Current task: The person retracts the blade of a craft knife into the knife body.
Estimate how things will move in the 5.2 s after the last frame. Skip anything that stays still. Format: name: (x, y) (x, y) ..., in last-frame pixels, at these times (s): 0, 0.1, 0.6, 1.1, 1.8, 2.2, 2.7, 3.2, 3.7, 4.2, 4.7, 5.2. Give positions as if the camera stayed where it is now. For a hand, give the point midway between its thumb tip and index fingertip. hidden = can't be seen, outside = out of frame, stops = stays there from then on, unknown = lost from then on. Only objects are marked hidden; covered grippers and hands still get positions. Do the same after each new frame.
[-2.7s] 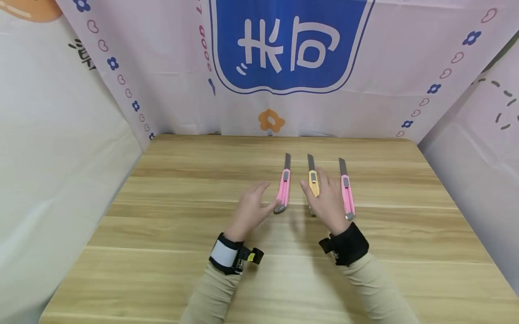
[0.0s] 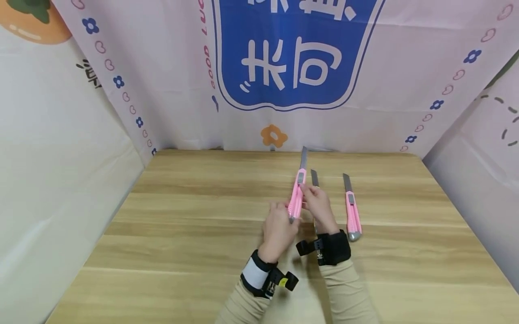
pink craft knife: (298, 192) (300, 193) (306, 194) (301, 195) stops
left hand: (287, 212) (289, 215) (299, 215) (292, 220) (294, 227) (295, 228) (293, 227) (293, 226) stops

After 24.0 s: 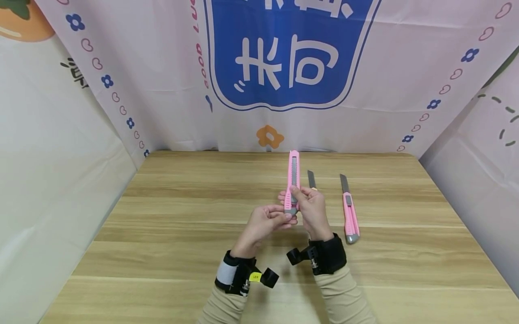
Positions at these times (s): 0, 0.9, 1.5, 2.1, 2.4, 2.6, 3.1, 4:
pink craft knife: (292, 184) (293, 184) (292, 183) (290, 183) (285, 185) (284, 185) (285, 186) (278, 202)
left hand: (283, 213) (284, 213) (284, 211) (282, 201) (278, 201) (277, 202) (276, 204) (272, 219)
right hand: (282, 186) (282, 188) (283, 186) (280, 188) (275, 190) (274, 191) (276, 189) (312, 182)

